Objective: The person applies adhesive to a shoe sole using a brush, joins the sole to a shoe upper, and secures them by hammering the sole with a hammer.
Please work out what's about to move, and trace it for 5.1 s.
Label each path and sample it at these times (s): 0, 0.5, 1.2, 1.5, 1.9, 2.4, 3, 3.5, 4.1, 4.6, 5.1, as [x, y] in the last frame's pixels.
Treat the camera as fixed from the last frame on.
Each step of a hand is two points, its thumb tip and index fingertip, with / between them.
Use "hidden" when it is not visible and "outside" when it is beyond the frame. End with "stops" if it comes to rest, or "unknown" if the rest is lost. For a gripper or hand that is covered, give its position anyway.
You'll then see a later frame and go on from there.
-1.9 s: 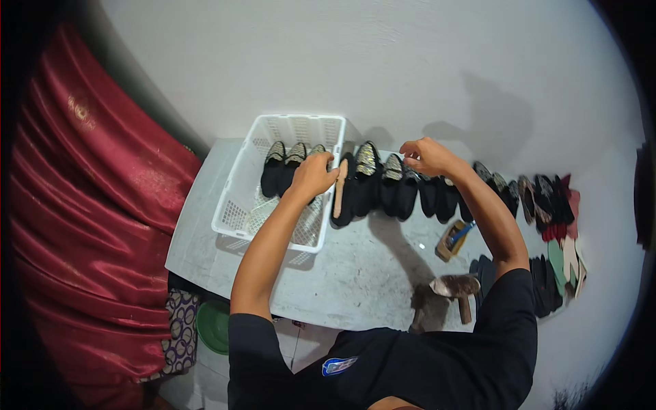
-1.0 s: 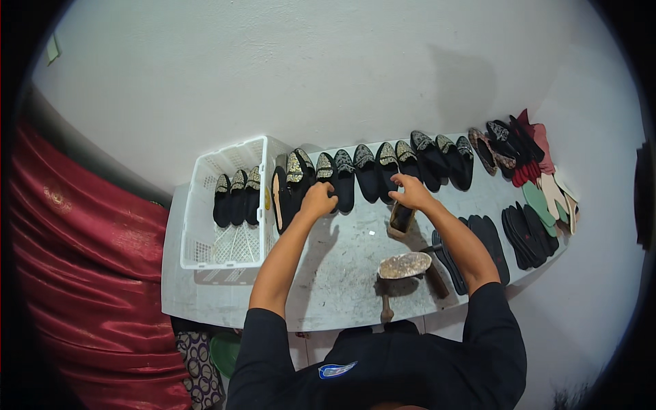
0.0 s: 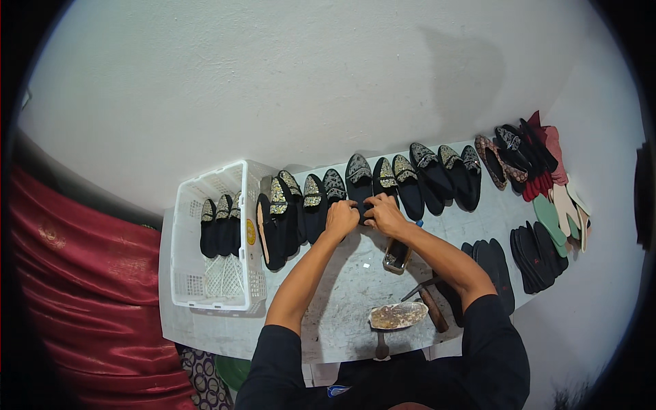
black loafer upper with silver patterned toe: [360, 187] [343, 196] [396, 248] [398, 262] [400, 263] [404, 257] [410, 247] [436, 260] [396, 280] [381, 288] [380, 293]
left hand: [354, 213]/[355, 206] [345, 204]/[317, 175] [393, 249]/[376, 208] [382, 261]/[381, 228] [381, 263]/[384, 235] [398, 286]/[419, 268] [390, 291]/[377, 251] [415, 278]/[399, 252] [360, 295]/[364, 280] [339, 306]/[347, 290] [392, 329]/[389, 288]
right hand: [368, 225]/[366, 219] [387, 252]/[379, 248] [411, 249]/[407, 219] [418, 261]/[410, 244] [423, 263]/[417, 246] [420, 246]/[419, 233] [469, 242]/[462, 237] [479, 264]/[474, 251] [437, 286]/[433, 274] [410, 295]/[407, 284] [392, 309]/[401, 289]

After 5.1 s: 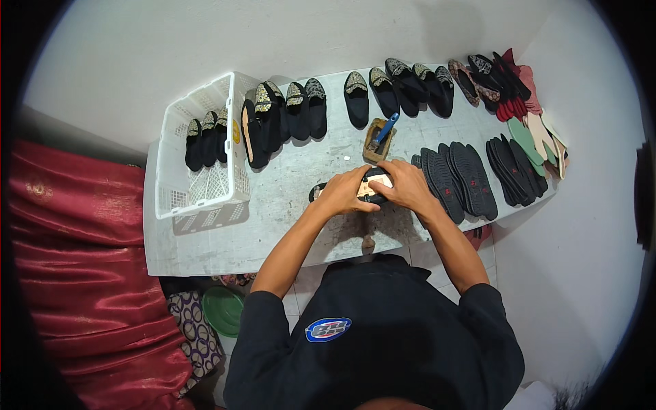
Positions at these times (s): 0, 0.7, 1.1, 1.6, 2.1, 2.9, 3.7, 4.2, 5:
black rubber sole: [467, 177] [467, 177] [467, 177] [467, 177] [467, 177] [461, 174] [464, 182] [457, 143] [322, 149]
left hand: [376, 210]/[370, 168] [366, 207]/[365, 172] [342, 208]/[338, 188] [371, 211]/[368, 170] [368, 213]/[364, 172] [447, 162]/[447, 152] [449, 168]/[454, 151] [442, 119]/[439, 113] [293, 147]/[325, 120]
right hand: [375, 185]/[382, 168] [377, 205]/[375, 166] [381, 211]/[387, 167] [371, 212]/[375, 168] [367, 200]/[375, 167] [466, 197]/[476, 190] [460, 204]/[477, 193] [467, 175]/[478, 161] [358, 180]/[356, 164]

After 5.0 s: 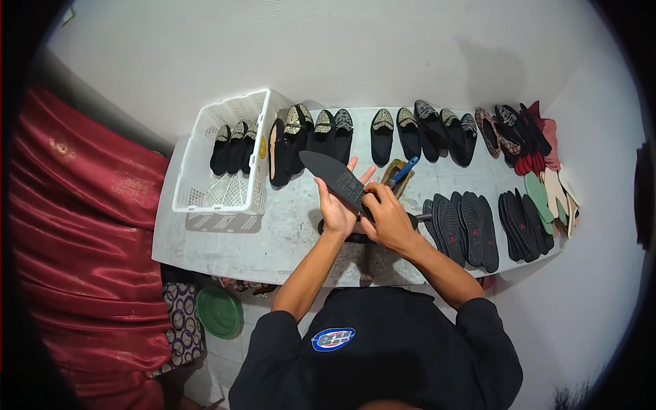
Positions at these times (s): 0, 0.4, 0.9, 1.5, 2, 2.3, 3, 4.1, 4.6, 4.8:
black rubber sole: [338, 182] [349, 192] [362, 188] [356, 192] [365, 192] [370, 193] [369, 197] [377, 203] [379, 209] [374, 214]
blue-handled glue brush: [403, 172] [403, 172] [407, 174] [398, 176] [426, 180] [421, 180] [434, 161] [428, 161] [425, 168] [404, 184]
left hand: [311, 177]/[346, 155] [312, 174]/[360, 162] [325, 169]/[376, 166] [324, 174]/[373, 175] [339, 172]/[381, 173] [345, 172]/[386, 173] [347, 171]/[389, 175] [351, 175]/[399, 175] [350, 176]/[401, 182] [348, 175]/[398, 182]
right hand: [367, 217]/[367, 202] [378, 206]/[377, 200] [413, 163]/[424, 163] [397, 174]/[399, 170] [435, 177]/[434, 176] [434, 177]/[432, 176] [448, 159]/[446, 157] [444, 148]/[444, 155] [431, 164]/[433, 169] [410, 178]/[413, 183]

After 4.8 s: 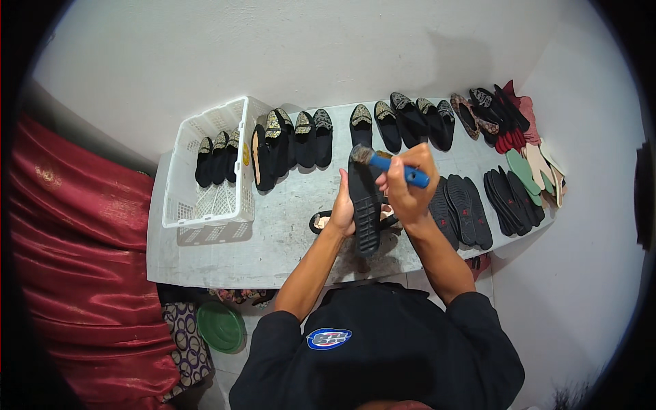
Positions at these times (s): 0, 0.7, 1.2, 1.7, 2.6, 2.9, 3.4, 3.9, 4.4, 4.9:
black rubber sole: [365, 200] [362, 204] [366, 207] [366, 215] [359, 210] [356, 208] [357, 202] [354, 196] stops
blue-handled glue brush: [391, 166] [397, 171] [393, 177] [389, 183] [382, 218] [374, 237] [373, 229] [368, 219] [373, 216] [367, 229]
left hand: [335, 167]/[384, 169] [335, 176]/[380, 177] [340, 176]/[383, 182] [340, 180]/[379, 185] [337, 169]/[372, 170] [334, 167]/[368, 167] [335, 158]/[369, 159] [332, 151]/[366, 154] [346, 148]/[377, 158] [347, 146]/[378, 158]
right hand: [396, 160]/[400, 164] [402, 162]/[404, 170] [395, 171]/[399, 179] [391, 183]/[393, 188] [386, 213]/[389, 215] [380, 236]/[383, 237] [375, 231]/[379, 231] [371, 221]/[376, 221] [378, 220]/[382, 218] [370, 229]/[374, 229]

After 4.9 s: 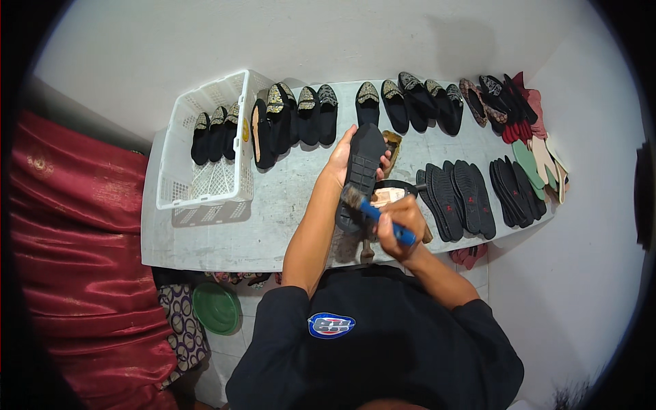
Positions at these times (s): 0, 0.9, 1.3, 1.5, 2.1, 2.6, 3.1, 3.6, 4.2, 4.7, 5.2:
black rubber sole: [361, 177] [358, 177] [358, 174] [353, 174] [350, 171] [353, 166] [364, 169] [369, 168] [364, 171] [367, 171] [370, 170]
blue-handled glue brush: [378, 216] [368, 228] [379, 208] [371, 240] [392, 224] [408, 209] [398, 185] [405, 167] [407, 170] [430, 140] [431, 133]
left hand: [355, 125]/[388, 139] [352, 126]/[385, 139] [351, 123]/[383, 137] [345, 124]/[376, 137] [339, 121]/[374, 131] [334, 118]/[374, 124] [336, 125]/[385, 136] [338, 128]/[397, 142] [338, 132]/[392, 146] [338, 130]/[391, 141] [347, 128]/[396, 136]
right hand: [382, 216]/[386, 216] [369, 230]/[376, 233] [382, 211]/[387, 213] [374, 236]/[380, 237] [397, 223]/[399, 227] [422, 204]/[423, 206] [408, 182]/[414, 183] [414, 166]/[419, 169] [420, 163]/[421, 166] [442, 132]/[443, 139] [443, 130]/[443, 136]

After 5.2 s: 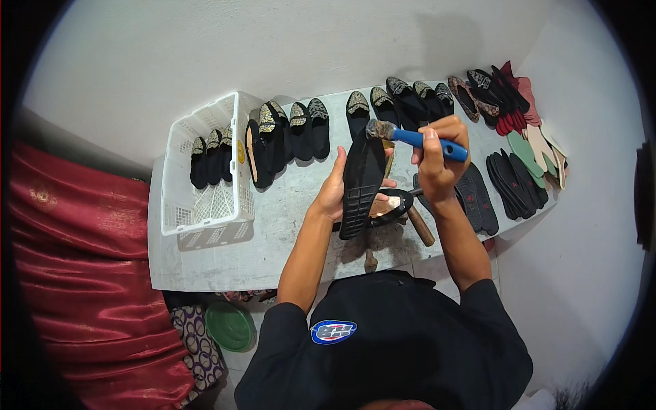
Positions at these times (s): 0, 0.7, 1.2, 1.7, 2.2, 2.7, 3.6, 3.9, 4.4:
black rubber sole: [362, 182] [358, 184] [364, 182] [364, 183] [368, 185] [365, 182] [374, 192] [367, 193] [368, 195]
blue-handled glue brush: [416, 140] [391, 187] [406, 169] [416, 153] [423, 146] [415, 154] [421, 163] [424, 180] [417, 176]
left hand: [335, 144]/[385, 146] [333, 142]/[381, 145] [336, 143]/[383, 147] [340, 145]/[387, 150] [344, 146]/[389, 153] [340, 148]/[382, 150] [348, 155]/[391, 160] [341, 154]/[382, 159] [348, 156]/[383, 166]
right hand: [428, 137]/[429, 142] [401, 174]/[405, 180] [414, 160]/[418, 165] [421, 151]/[424, 156] [426, 145]/[431, 150] [424, 154]/[428, 158] [430, 164]/[434, 167] [430, 176]/[434, 179] [419, 172]/[424, 174]

